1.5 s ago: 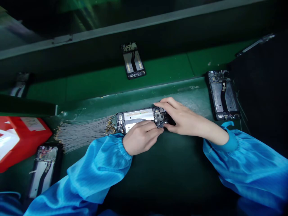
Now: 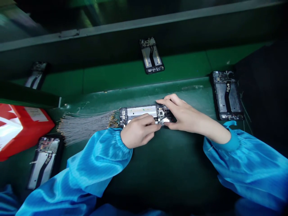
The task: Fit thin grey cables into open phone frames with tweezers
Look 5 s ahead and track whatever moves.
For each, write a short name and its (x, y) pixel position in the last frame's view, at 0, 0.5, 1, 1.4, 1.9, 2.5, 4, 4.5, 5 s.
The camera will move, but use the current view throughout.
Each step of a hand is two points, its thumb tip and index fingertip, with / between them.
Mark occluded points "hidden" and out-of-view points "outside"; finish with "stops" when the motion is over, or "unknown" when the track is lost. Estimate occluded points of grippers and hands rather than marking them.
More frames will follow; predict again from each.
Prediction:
open phone frame: (146, 116) (145, 116) (144, 116) (144, 117) (142, 118) (142, 118) hidden hidden (165, 109)
black tweezers: hidden hidden (158, 111) (158, 114) (154, 114) (154, 112) hidden hidden (147, 121)
left hand: (154, 129)/(161, 129) (155, 129)/(159, 129) (151, 128)/(154, 128) (152, 129)/(156, 131) (150, 125)/(151, 127) (149, 126)/(150, 130) (125, 110)/(121, 103) (124, 112)/(126, 112) (146, 116)/(146, 114)
right hand: (167, 121)/(157, 102) (164, 121)/(155, 101) (161, 122)/(153, 101) (161, 123)/(154, 101) (157, 123)/(147, 102) (158, 122)/(147, 102) unknown

